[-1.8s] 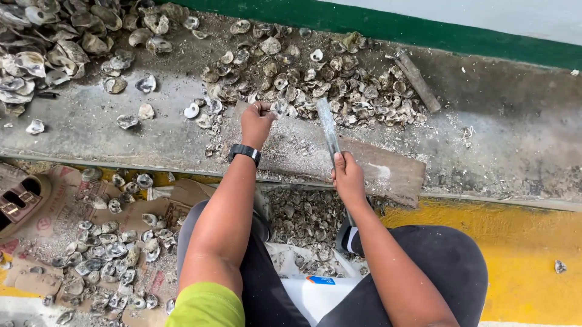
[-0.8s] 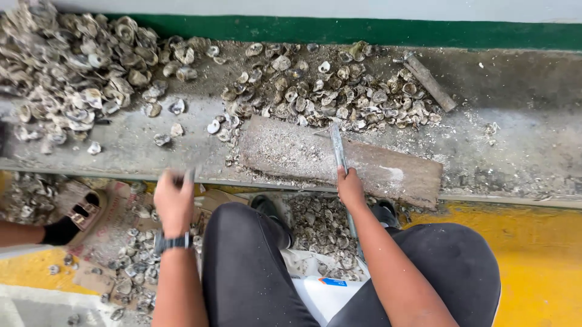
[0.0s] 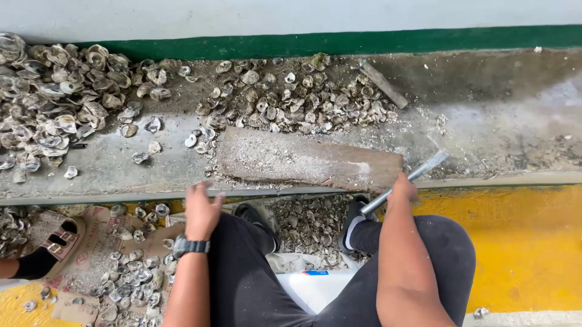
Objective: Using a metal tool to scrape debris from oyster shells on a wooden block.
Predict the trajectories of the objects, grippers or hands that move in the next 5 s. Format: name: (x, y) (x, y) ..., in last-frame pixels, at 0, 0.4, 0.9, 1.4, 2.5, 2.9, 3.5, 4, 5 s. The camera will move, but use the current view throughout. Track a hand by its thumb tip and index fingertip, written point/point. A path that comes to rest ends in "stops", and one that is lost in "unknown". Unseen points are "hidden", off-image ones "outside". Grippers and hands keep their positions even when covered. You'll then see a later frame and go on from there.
metal pipe: (405, 183) (402, 155) (370, 153) (351, 147) (313, 161) (308, 170) (311, 157) (316, 155) (310, 162)
flat wooden block: (310, 161) (310, 146) stops
pale oyster shell: hidden hidden hidden (298, 114) (272, 153) (268, 150) (272, 152) stops
left hand: (223, 194)/(209, 182) (256, 174)/(248, 164) (302, 120)/(305, 118) (304, 129)/(307, 118) (264, 154)/(259, 151) (265, 150)/(261, 147) (265, 152)/(264, 151) stops
right hand: (400, 171)/(400, 181) (395, 146)/(395, 153) (364, 142)/(363, 142) (347, 138)/(342, 136) (312, 169)/(315, 171) (309, 174)/(316, 173) (312, 168)/(317, 167) (316, 166)/(319, 161) (312, 170)/(319, 166)

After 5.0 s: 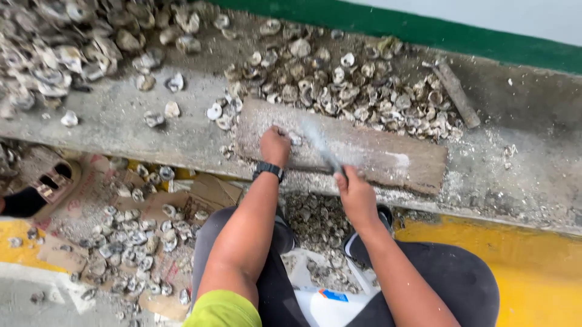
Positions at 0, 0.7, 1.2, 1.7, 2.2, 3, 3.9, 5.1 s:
metal pipe: (333, 162) (330, 165) (365, 156) (386, 161) (386, 160) (396, 161) (386, 159) (344, 154)
pale oyster shell: (293, 138) (290, 136) (288, 121) (206, 123) hidden hidden hidden hidden
dark gray oyster shell: hidden hidden hidden hidden hidden hidden (274, 80) (266, 119)
left hand: (285, 135)/(283, 134) (282, 134)/(282, 132) (286, 120)/(285, 117) (200, 119)/(200, 115) (152, 203)/(127, 197) (317, 79)/(313, 79) (276, 93)/(276, 83) (264, 129)/(258, 116)
right hand: (335, 172)/(342, 167) (337, 172)/(341, 170) (366, 156)/(358, 159) (396, 149)/(377, 153) (398, 148)/(379, 151) (407, 149)/(389, 151) (394, 149)/(379, 151) (342, 161)/(339, 163)

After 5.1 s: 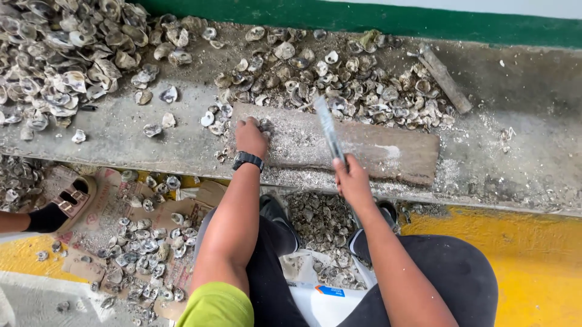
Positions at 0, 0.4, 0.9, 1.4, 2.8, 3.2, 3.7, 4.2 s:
dark gray oyster shell: (264, 125) (285, 135) (286, 135) (287, 134) (292, 139) stops
left hand: (262, 135)/(255, 123) (280, 134)/(275, 130) (286, 137)/(279, 131) (288, 136)/(279, 130) (292, 143)/(284, 137) (295, 145)/(288, 134) (287, 145)/(284, 131) (286, 144)/(285, 131)
right hand: (336, 160)/(334, 163) (329, 167)/(336, 165) (331, 166)/(334, 156) (337, 171)/(340, 159) (344, 158)/(344, 156) (339, 159)/(342, 160) (336, 164)/(342, 168) (336, 167)/(345, 171)

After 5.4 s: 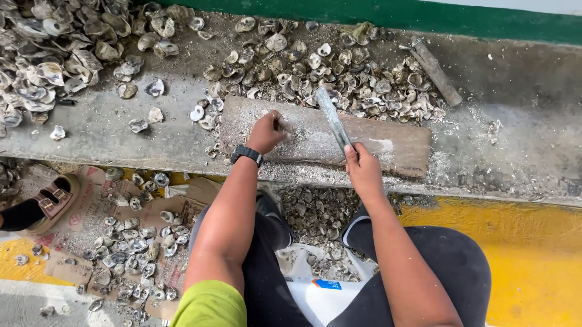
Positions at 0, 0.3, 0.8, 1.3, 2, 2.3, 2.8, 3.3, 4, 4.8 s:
metal pipe: (345, 143) (344, 144) (334, 146) (325, 156) (334, 142) (325, 153) (358, 143) (343, 169) (344, 163) (343, 163)
dark gray oyster shell: (283, 125) (282, 120) (286, 125) (286, 127) (289, 127) (286, 125) (287, 128) (175, 196) hidden hidden
left hand: (289, 134)/(281, 126) (286, 128)/(282, 120) (286, 134)/(281, 116) (286, 135)/(282, 119) (287, 134)/(283, 119) (286, 133)/(283, 118) (284, 133)/(285, 121) (180, 199)/(172, 193) (227, 96)/(212, 87) (262, 80)/(261, 72)
right hand: (346, 146)/(346, 154) (344, 148)/(342, 156) (334, 153)/(336, 155) (330, 160)/(335, 160) (335, 154)/(341, 155) (327, 159)/(335, 164) (359, 142)/(352, 150) (338, 156)/(337, 169) (339, 155)/(345, 166) (339, 156)/(345, 165)

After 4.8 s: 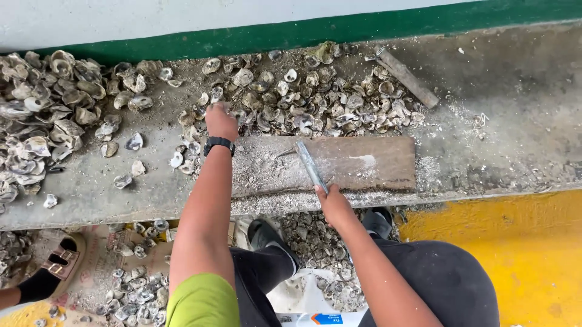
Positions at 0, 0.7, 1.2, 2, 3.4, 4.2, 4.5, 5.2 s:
metal pipe: (324, 191) (324, 190) (324, 190) (300, 201) (318, 183) (320, 181) (314, 184) (311, 184)
gray-brown oyster shell: (223, 107) (242, 136) (256, 169) (267, 166) (270, 161) (273, 168) (270, 170) (273, 165)
left hand: (232, 115)/(229, 107) (243, 136)/(241, 133) (250, 168)/(248, 170) (260, 168)/(254, 170) (262, 167)/(259, 167) (258, 164)/(258, 160) (265, 171)/(258, 161) (262, 169)/(261, 160)
right hand: (318, 186)/(328, 192) (318, 186)/(325, 193) (314, 197)/(318, 190) (304, 209)/(315, 206) (312, 204)/(321, 200) (321, 187)/(322, 195) (314, 192)/(318, 198) (309, 200)/(318, 201)

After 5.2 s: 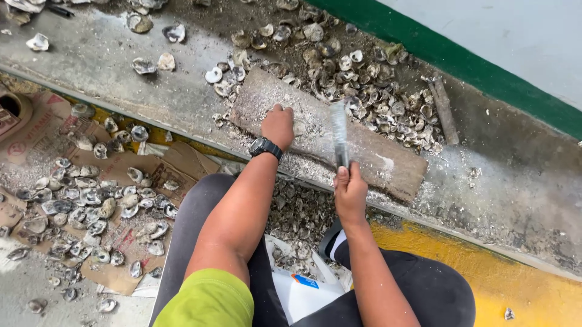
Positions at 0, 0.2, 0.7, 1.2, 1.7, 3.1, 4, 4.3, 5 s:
metal pipe: (342, 156) (327, 166) (351, 161) (347, 159) (342, 158) (334, 171) (328, 166) (328, 167) (327, 157)
gray-brown oyster shell: (296, 128) (295, 131) (298, 130) (298, 122) (289, 112) hidden hidden hidden hidden
whitish oyster shell: hidden hidden hidden hidden hidden hidden (281, 37) (270, 89) (282, 120)
left hand: (284, 127)/(287, 119) (284, 127)/(287, 120) (287, 130)/(291, 119) (289, 120)/(294, 113) (284, 109)/(283, 105) (259, 69)/(259, 47) (283, 52)/(290, 36) (268, 82)/(267, 74) (275, 115)/(269, 108)
right hand: (338, 168)/(337, 174) (329, 172)/(332, 180) (353, 164)/(343, 171) (351, 162)/(340, 167) (343, 163)/(336, 170) (333, 166)/(334, 177) (327, 166)/(331, 176) (327, 167)/(332, 176) (320, 166)/(324, 167)

